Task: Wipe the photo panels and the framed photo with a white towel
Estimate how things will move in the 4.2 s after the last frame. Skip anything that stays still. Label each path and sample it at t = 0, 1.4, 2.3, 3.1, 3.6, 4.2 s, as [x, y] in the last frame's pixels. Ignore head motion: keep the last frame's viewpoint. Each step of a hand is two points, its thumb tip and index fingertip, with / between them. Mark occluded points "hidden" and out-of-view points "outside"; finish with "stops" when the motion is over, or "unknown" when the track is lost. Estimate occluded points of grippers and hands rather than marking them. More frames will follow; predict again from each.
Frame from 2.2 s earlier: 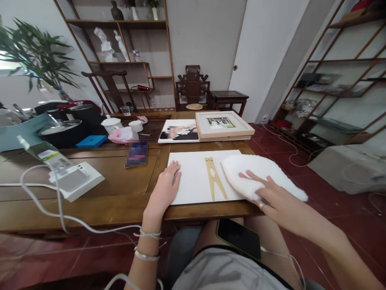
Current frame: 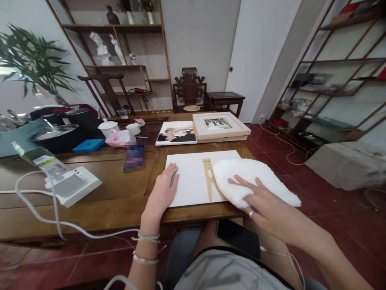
white folded towel: [252, 182] [227, 161] [221, 167] [224, 188] [211, 157] [213, 169]
right hand: [248, 207]/[245, 216] [214, 175]/[209, 178] [212, 186]/[204, 186] [215, 216]/[208, 219] [200, 174]/[194, 172] [208, 191]/[201, 194]

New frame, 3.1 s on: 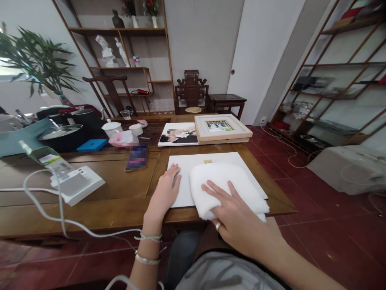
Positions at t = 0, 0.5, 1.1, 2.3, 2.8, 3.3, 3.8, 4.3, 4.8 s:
white folded towel: [226, 189] [213, 159] [215, 170] [212, 166] [193, 154] [224, 152] [250, 165] [247, 168] [238, 152]
right hand: [217, 217]/[210, 220] [202, 175]/[196, 173] [210, 192]/[203, 195] [214, 185]/[208, 189] [183, 166]/[183, 170] [217, 160]/[217, 165] [247, 184]/[245, 189] [241, 185]/[241, 190] [232, 164]/[230, 168]

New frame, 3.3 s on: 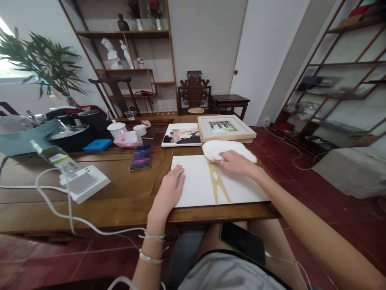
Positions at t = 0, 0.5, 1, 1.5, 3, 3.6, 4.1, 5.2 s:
white folded towel: [228, 152] [255, 166] [251, 169] [242, 153] [256, 183] [239, 161] [250, 177] [236, 171]
right hand: [221, 161]/[221, 165] [251, 185]/[249, 190] [245, 185]/[245, 190] [236, 164]/[234, 169] [254, 206]/[252, 213] [225, 173]/[222, 177] [241, 196]/[234, 200] [227, 191]/[217, 191]

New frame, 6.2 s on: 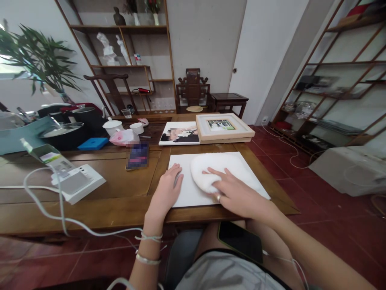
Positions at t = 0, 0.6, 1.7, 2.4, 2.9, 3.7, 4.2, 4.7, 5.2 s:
white folded towel: [222, 175] [221, 180] [210, 185] [197, 153] [230, 151] [245, 168] [243, 166] [245, 168] [235, 173]
right hand: [216, 193]/[209, 196] [206, 207]/[200, 205] [217, 215]/[208, 223] [185, 163]/[187, 168] [222, 158]/[221, 163] [241, 186]/[236, 189] [239, 184]/[233, 188] [238, 185]/[233, 189] [227, 190]/[218, 193]

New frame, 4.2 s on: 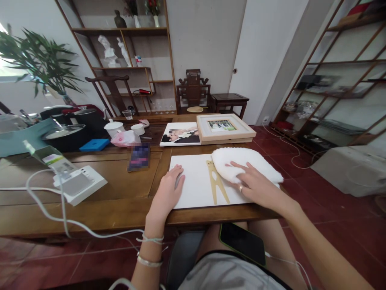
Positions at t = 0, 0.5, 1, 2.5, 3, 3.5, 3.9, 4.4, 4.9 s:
white folded towel: [244, 167] [247, 169] [237, 173] [223, 162] [225, 188] [220, 164] [213, 188] [209, 157] [202, 153]
right hand: [241, 185]/[235, 189] [240, 186]/[235, 190] [228, 191]/[220, 194] [213, 178]/[206, 178] [221, 217]/[211, 222] [208, 181]/[201, 180] [227, 221]/[211, 228] [198, 167]/[198, 173] [193, 162]/[195, 167]

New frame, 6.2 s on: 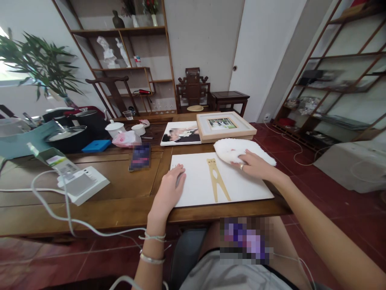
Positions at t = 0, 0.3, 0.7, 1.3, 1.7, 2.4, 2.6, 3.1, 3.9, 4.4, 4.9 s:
white folded towel: [244, 153] [241, 151] [260, 182] [243, 160] [256, 179] [233, 166] [237, 183] [222, 159] [222, 164] [222, 187] [221, 164]
right hand: [235, 164]/[238, 170] [234, 163]/[235, 168] [262, 210]/[256, 215] [232, 173]/[225, 174] [248, 201]/[242, 208] [223, 185]/[215, 186] [229, 206]/[221, 211] [210, 173]/[204, 172] [213, 179]/[207, 180] [210, 207]/[204, 208] [211, 180]/[205, 179]

